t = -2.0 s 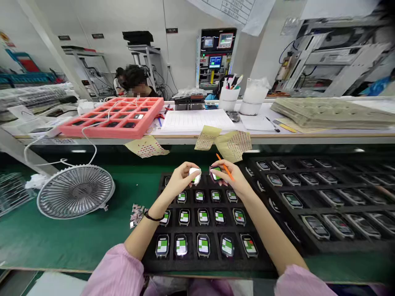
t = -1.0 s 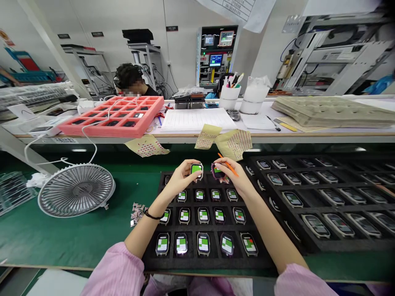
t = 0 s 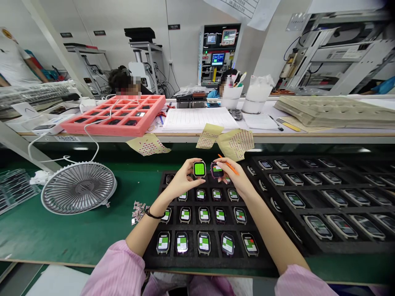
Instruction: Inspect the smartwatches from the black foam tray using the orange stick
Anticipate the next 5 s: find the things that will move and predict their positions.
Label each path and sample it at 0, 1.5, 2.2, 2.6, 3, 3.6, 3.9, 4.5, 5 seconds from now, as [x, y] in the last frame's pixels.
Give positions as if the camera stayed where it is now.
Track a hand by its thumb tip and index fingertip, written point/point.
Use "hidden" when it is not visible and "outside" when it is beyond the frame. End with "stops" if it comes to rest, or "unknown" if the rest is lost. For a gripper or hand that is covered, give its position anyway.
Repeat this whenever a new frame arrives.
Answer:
orange stick: [229, 165] [226, 181] [257, 185] [256, 191] [256, 193] [255, 195] [258, 181] [229, 175] [232, 174]
silver smartwatch: [199, 169] [204, 183] [201, 179] [202, 180] [204, 182] [204, 182] [205, 182] [208, 179] [201, 172]
purple smartwatch: [217, 169] [212, 179] [209, 177] [210, 178] [212, 180] [212, 180] [213, 180] [216, 174] [216, 173]
left hand: [207, 181]/[202, 161] [213, 189]/[216, 173] [211, 186]/[209, 167] [211, 187]/[209, 168] [212, 188]/[211, 170] [209, 186]/[210, 170] [209, 187]/[210, 170] [215, 189]/[211, 169] [210, 181]/[203, 163]
right hand: [216, 163]/[214, 163] [209, 187]/[202, 174] [269, 175]/[234, 179] [256, 177]/[228, 184] [255, 180]/[228, 188] [251, 182]/[225, 189] [263, 170]/[235, 185] [211, 177]/[228, 181] [217, 171]/[231, 179]

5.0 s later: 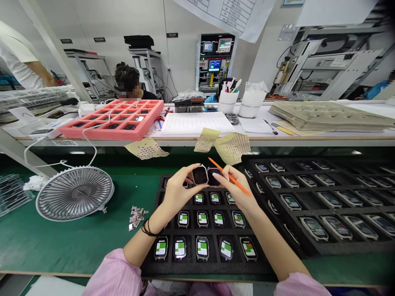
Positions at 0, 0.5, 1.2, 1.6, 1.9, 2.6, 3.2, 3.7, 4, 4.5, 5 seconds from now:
orange stick: [230, 177] [220, 176] hidden hidden hidden [224, 170] stops
silver smartwatch: [199, 175] [199, 177] [198, 184] stops
silver smartwatch: hidden hidden hidden [169, 199] [169, 198] [193, 175] [193, 176] [192, 175] [193, 175] [193, 176] [193, 171]
purple smartwatch: [225, 183] [225, 183] [225, 183] [223, 184] [224, 182] [215, 179] [210, 179] [210, 178] [209, 178] [210, 178] [211, 173]
left hand: [208, 185]/[201, 166] [200, 184]/[201, 174] [171, 194]/[166, 194] [172, 192]/[169, 194] [173, 207]/[172, 195] [198, 179]/[197, 169] [197, 174]/[197, 170] [197, 173]/[197, 170] [195, 171]/[197, 169] [196, 174]/[197, 169] [199, 182]/[197, 162]
right hand: [215, 175]/[229, 182] [210, 175]/[218, 177] [226, 175]/[225, 177] [223, 174]/[219, 176] [224, 171]/[220, 174] [214, 170]/[210, 166] [212, 173]/[207, 167] [211, 173]/[206, 168] [210, 175]/[206, 169] [212, 174]/[208, 168] [211, 183]/[208, 166]

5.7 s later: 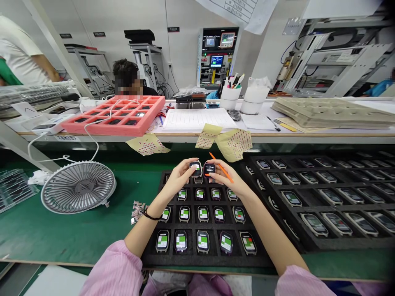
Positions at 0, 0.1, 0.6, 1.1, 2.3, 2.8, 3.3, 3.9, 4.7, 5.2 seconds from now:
left hand: [197, 167]/[199, 160] [198, 168]/[199, 161] [195, 165]/[198, 161] [194, 164]/[199, 164] [200, 170]/[200, 163] [195, 166]/[200, 166] [200, 172]/[199, 162] [200, 173]/[199, 167] [198, 167]/[199, 170] [200, 174]/[199, 161]
right hand: [210, 174]/[208, 164] [211, 172]/[207, 164] [211, 175]/[208, 165] [213, 169]/[209, 166] [212, 171]/[210, 164] [214, 166]/[211, 165] [211, 175]/[209, 165] [211, 171]/[211, 167] [214, 166]/[214, 167] [212, 177]/[209, 163]

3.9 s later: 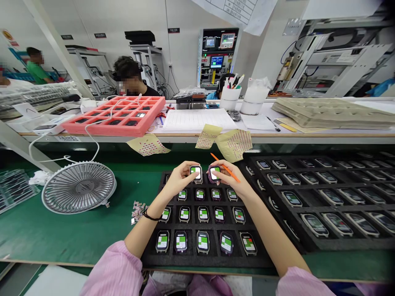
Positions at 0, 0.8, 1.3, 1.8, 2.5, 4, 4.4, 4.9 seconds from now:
orange stick: [225, 168] [227, 167] [224, 167] [223, 168] [218, 176] [250, 184] [250, 188] [248, 189]
silver smartwatch: [196, 173] [194, 175] [197, 169] [198, 171] [200, 178] stops
purple smartwatch: [215, 173] [217, 173] [211, 169] [210, 171] [208, 176] stops
left hand: [200, 173]/[199, 167] [198, 168]/[199, 170] [200, 174]/[199, 161] [204, 181]/[202, 163] [206, 186]/[209, 171] stops
right hand: [211, 172]/[211, 167] [214, 167]/[214, 167] [212, 178]/[209, 163] [213, 168]/[208, 164] [208, 181]/[200, 171] [256, 171]/[228, 186] [252, 173]/[226, 186] [249, 176]/[223, 190]

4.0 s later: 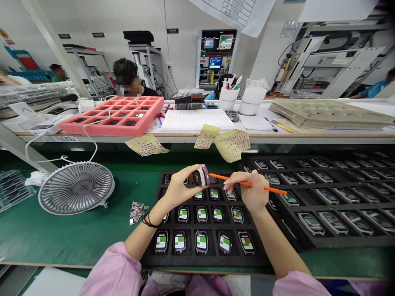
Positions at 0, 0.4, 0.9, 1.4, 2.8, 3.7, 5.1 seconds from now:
orange stick: [248, 183] [248, 187] [246, 189] [244, 190] [221, 176] [229, 174] [232, 169]
purple smartwatch: [206, 176] [207, 177] [207, 177] [208, 175] [207, 175] [212, 174] [226, 179]
left hand: [206, 185]/[205, 167] [204, 185]/[205, 168] [204, 185]/[207, 169] [203, 185]/[206, 168] [203, 184]/[207, 171] [204, 183]/[200, 165] [203, 181]/[198, 163]
right hand: [254, 171]/[226, 185] [250, 173]/[224, 186] [247, 176]/[222, 189] [243, 178]/[219, 189] [204, 181]/[217, 180] [213, 172]/[226, 177] [220, 168]/[229, 173]

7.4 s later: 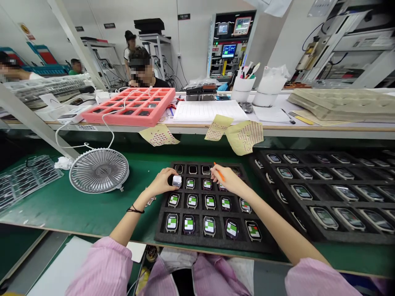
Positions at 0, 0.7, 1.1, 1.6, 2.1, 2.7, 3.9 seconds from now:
orange stick: [219, 173] [212, 178] [210, 180] [223, 169] [240, 155] [232, 157] [232, 157]
silver smartwatch: [190, 183] [190, 183] [189, 184] [192, 176] [206, 156] stops
purple smartwatch: [207, 184] [207, 184] [204, 183] [215, 158] [224, 153] [219, 157] [219, 160]
left hand: [178, 187]/[178, 177] [194, 181]/[191, 181] [189, 176]/[190, 180] [194, 169]/[195, 170] [212, 166]/[209, 150] [210, 163]/[205, 151] [208, 154]/[209, 152]
right hand: [210, 169]/[211, 177] [207, 176]/[203, 178] [205, 177]/[201, 180] [215, 163]/[213, 151] [223, 158]/[221, 147] [219, 158]/[217, 152] [221, 159]/[216, 155]

